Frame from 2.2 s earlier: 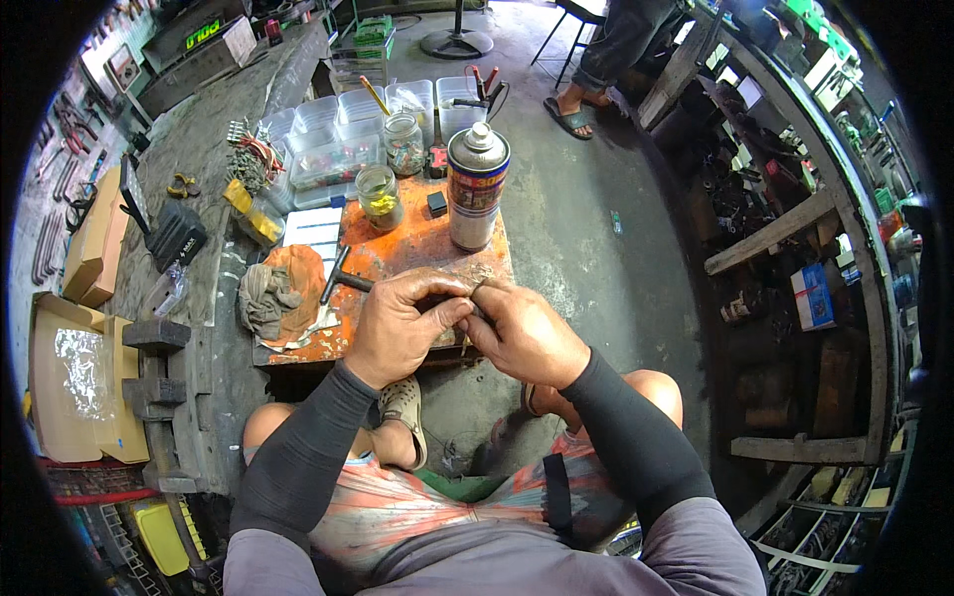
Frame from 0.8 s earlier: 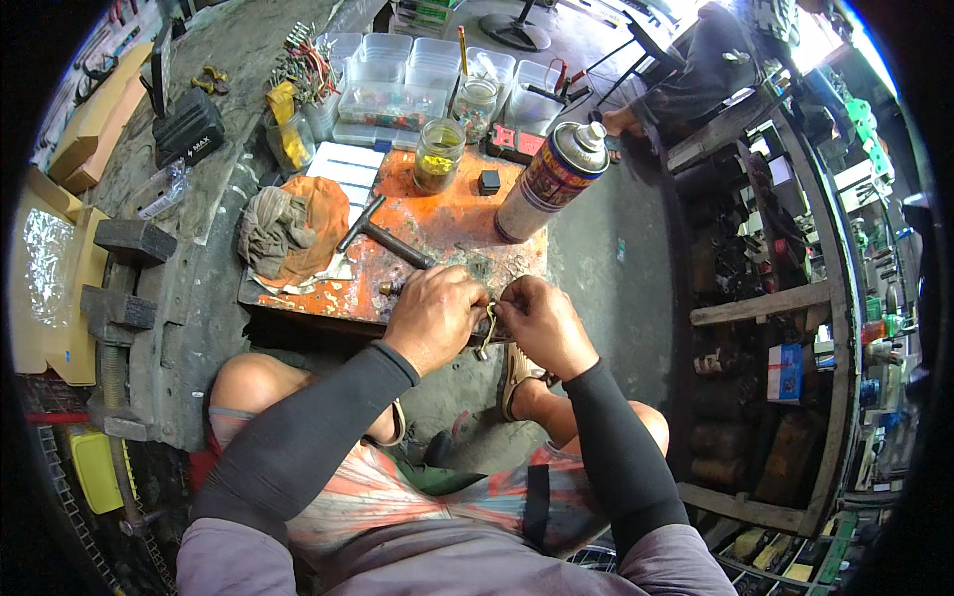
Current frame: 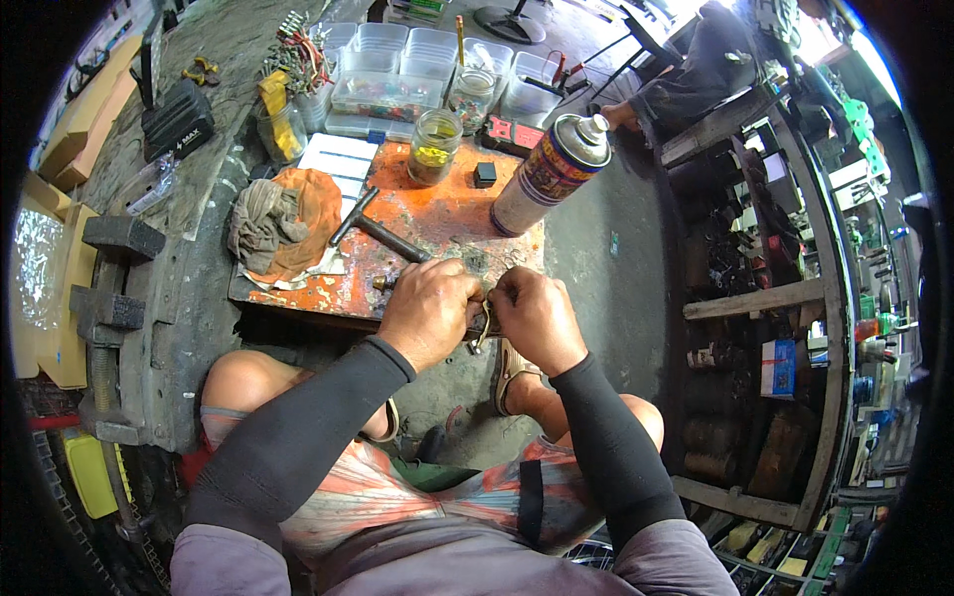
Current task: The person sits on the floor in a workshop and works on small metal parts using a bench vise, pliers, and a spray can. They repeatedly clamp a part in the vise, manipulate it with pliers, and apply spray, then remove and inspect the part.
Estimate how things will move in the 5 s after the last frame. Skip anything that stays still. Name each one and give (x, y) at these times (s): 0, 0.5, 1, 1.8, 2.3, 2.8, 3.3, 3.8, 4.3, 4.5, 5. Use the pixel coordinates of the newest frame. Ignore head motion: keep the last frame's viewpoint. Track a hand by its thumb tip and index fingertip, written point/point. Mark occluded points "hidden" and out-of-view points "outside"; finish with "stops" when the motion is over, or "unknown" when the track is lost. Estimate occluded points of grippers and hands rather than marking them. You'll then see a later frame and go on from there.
right hand: (498, 295)/(504, 296) (497, 298)/(502, 298) (496, 297)/(503, 296) (493, 302)/(497, 304) (492, 300)/(499, 300) (492, 298)/(498, 297) (490, 300)/(495, 299) (516, 302)/(518, 299) (517, 301)/(516, 296) (515, 302)/(516, 304) (504, 308)/(508, 306)

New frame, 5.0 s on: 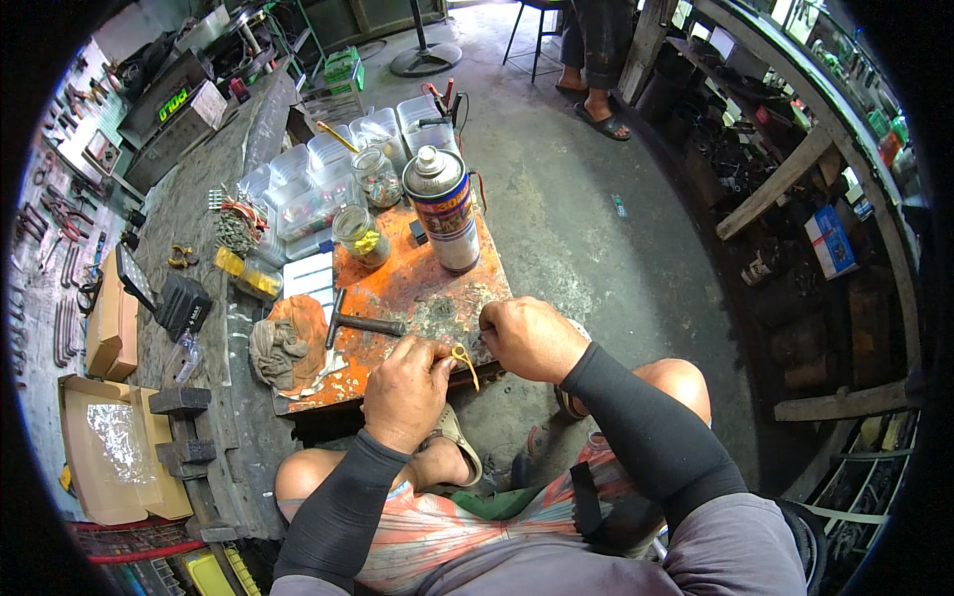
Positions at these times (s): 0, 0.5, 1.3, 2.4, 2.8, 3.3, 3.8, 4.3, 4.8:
brass lever with metal shaft: (461, 356) (460, 357) (457, 363) (448, 339) (412, 303) (426, 305) stops
aerosol spray can: (443, 210) (443, 210) (443, 210) (443, 210) (447, 205) (522, 358) (510, 374) (501, 377) (506, 370)
left hand: (448, 364)/(439, 355) (449, 364)/(440, 356) (447, 370)/(438, 361) (446, 358)/(444, 371) (408, 333)/(412, 328) (417, 339)/(417, 325) stops
right hand: (490, 335)/(496, 331) (491, 337)/(497, 334) (451, 301)/(447, 283) (462, 322)/(471, 363) (437, 233)/(480, 134) (517, 354)/(529, 236) (479, 371)/(459, 300) (472, 372)/(451, 304) (477, 361)/(459, 290)

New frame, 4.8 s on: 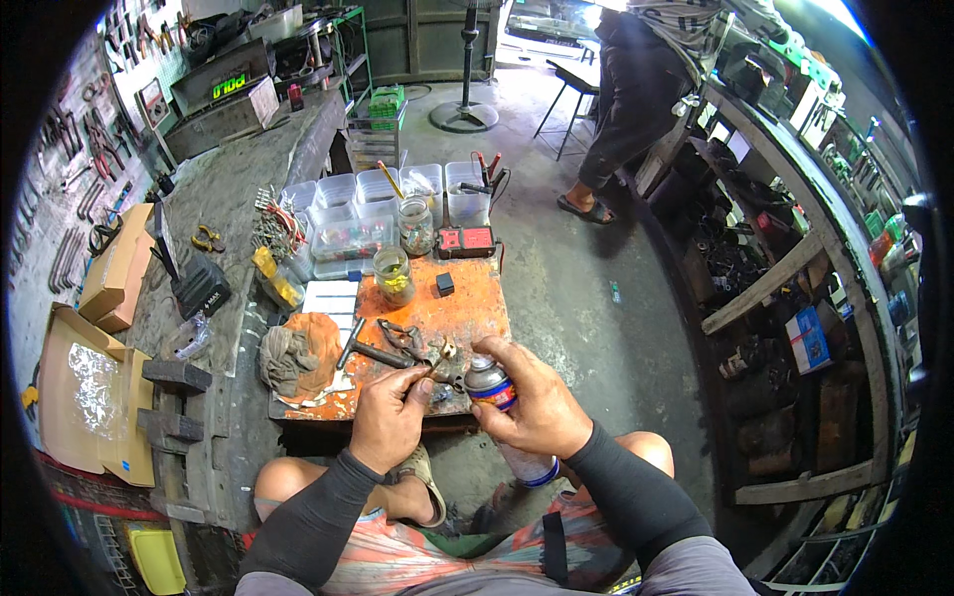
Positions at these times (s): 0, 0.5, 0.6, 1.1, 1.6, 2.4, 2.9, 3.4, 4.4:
brass lever with metal shaft: (443, 355) (443, 356) (432, 356) (410, 343) (429, 355) (420, 352) (419, 354) (436, 361) (430, 369)
aerosol spray can: (507, 416) (506, 415) (510, 412) (520, 405) (493, 412) (524, 308) (488, 273) (476, 276) (469, 277)
left hand: (430, 382)/(427, 371) (429, 381)/(425, 371) (424, 379)/(423, 372) (407, 368)/(426, 377) (421, 385)/(436, 395) (413, 381)/(428, 390) (420, 378)/(426, 393) (435, 381)/(443, 387) (438, 392)/(434, 387)
right hand: (482, 405)/(480, 342) (477, 408)/(473, 344) (485, 402)/(483, 337) (495, 390)/(495, 325) (467, 411)/(454, 352) (494, 324)/(537, 245) (454, 284)/(499, 215) (456, 289)/(492, 219) (455, 371)/(451, 358)

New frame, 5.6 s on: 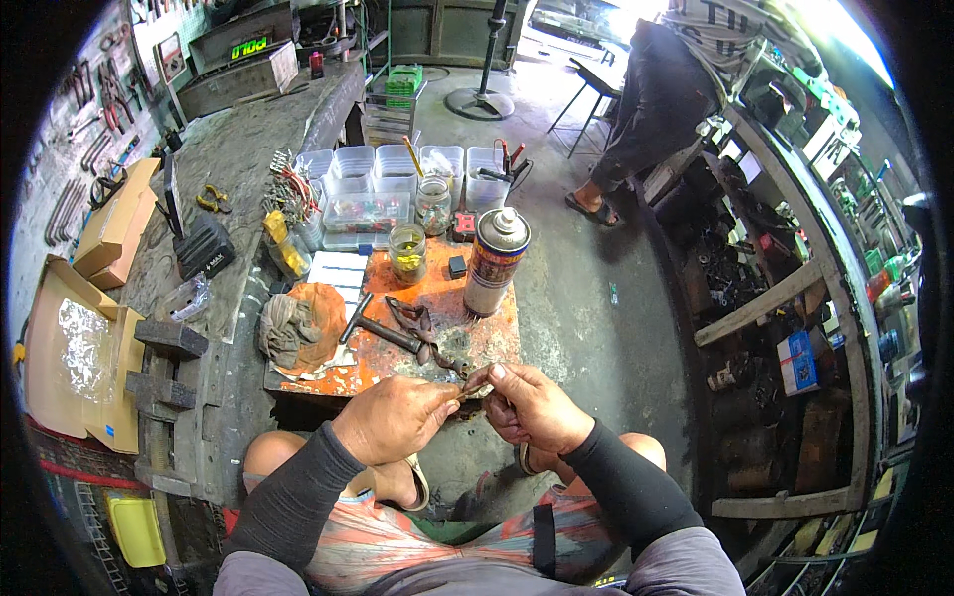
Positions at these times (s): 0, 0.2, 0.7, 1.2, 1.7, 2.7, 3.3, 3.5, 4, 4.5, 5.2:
brass lever with metal shaft: (477, 386) (491, 392) (489, 385) (492, 386) (492, 393) (475, 395) (474, 399) (474, 388) (478, 396) (391, 289) (413, 329)
small dark hammer: (379, 329) (379, 329) (379, 329) (379, 329) (379, 329) (379, 329) (379, 329) (379, 329) (379, 329) (435, 327) (544, 321)
left hand: (454, 407)/(457, 398) (457, 409)/(460, 400) (456, 410)/(462, 398) (449, 410)/(458, 401) (459, 417)/(465, 410) (455, 410)/(460, 404) (455, 420)/(461, 411) (460, 410)/(464, 405) (467, 405)/(463, 403) (373, 321)/(383, 310) (395, 336)/(397, 328)
right hand: (492, 366)/(465, 388) (496, 357)/(463, 373) (504, 351)/(468, 370) (492, 354)/(456, 373) (506, 356)/(473, 376) (486, 357)/(463, 378) (475, 374)/(456, 391) (483, 360)/(461, 368) (488, 349)/(473, 365) (395, 340)/(395, 324) (522, 363)/(516, 331)

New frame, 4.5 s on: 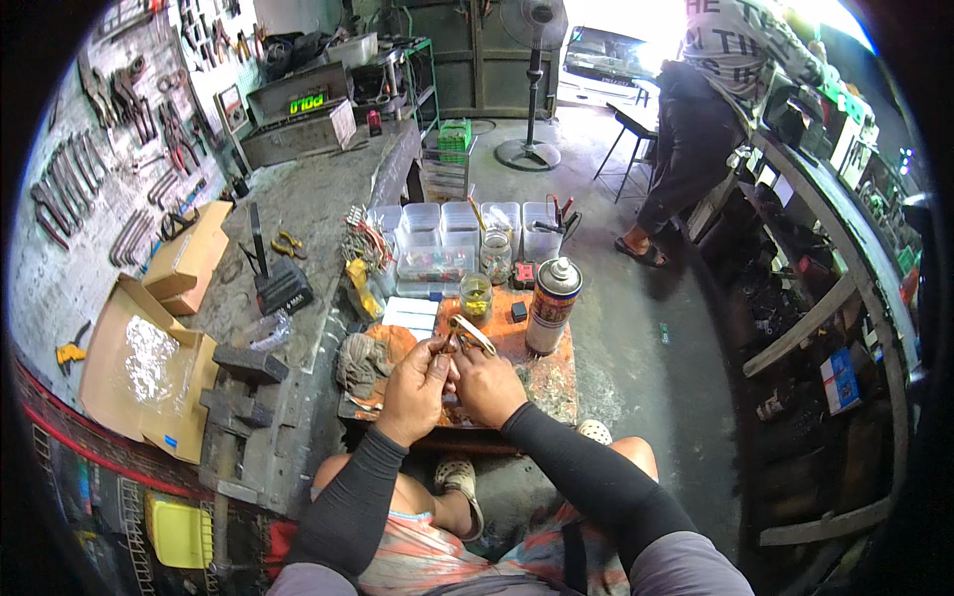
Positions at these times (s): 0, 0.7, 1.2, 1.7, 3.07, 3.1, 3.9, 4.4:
brass lever with metal shaft: (465, 329) (486, 363) (499, 380) (502, 374) (473, 347) (470, 347) (444, 351) (436, 367)
small dark hammer: (500, 363) (597, 354) (552, 390) (658, 402) (569, 379) (567, 377) (541, 374) (547, 381)
left hand: (449, 357)/(457, 348) (470, 369)/(471, 362) (486, 383)/(484, 376) (493, 380)/(490, 373) (474, 369)/(482, 367) (474, 369)/(482, 366) (462, 370)/(462, 364) (462, 387)/(462, 382)
right hand: (466, 377)/(466, 363) (579, 389)/(574, 364) (576, 418)/(571, 393) (608, 426)/(605, 403) (574, 405)/(569, 390) (572, 401)/(567, 386) (549, 403)/(553, 377) (552, 407)/(553, 375)

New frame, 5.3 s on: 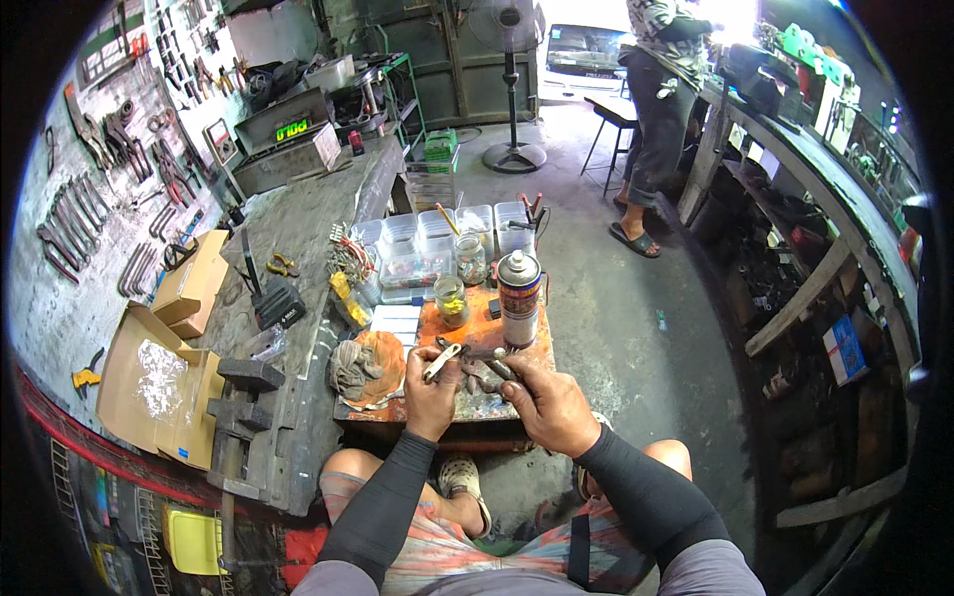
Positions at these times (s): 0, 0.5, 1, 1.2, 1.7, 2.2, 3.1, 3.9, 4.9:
brass lever with metal shaft: (441, 361) (458, 364) (465, 365) (461, 365) (464, 371) stops
small dark hammer: (496, 364) (494, 355) (510, 358) (486, 358) (483, 368) (515, 365) (480, 366) (516, 364) (513, 363)
left hand: (450, 359)/(443, 356) (441, 351)/(452, 354) (449, 345)/(459, 354) (447, 345)/(457, 350) (445, 349)/(459, 351) stops

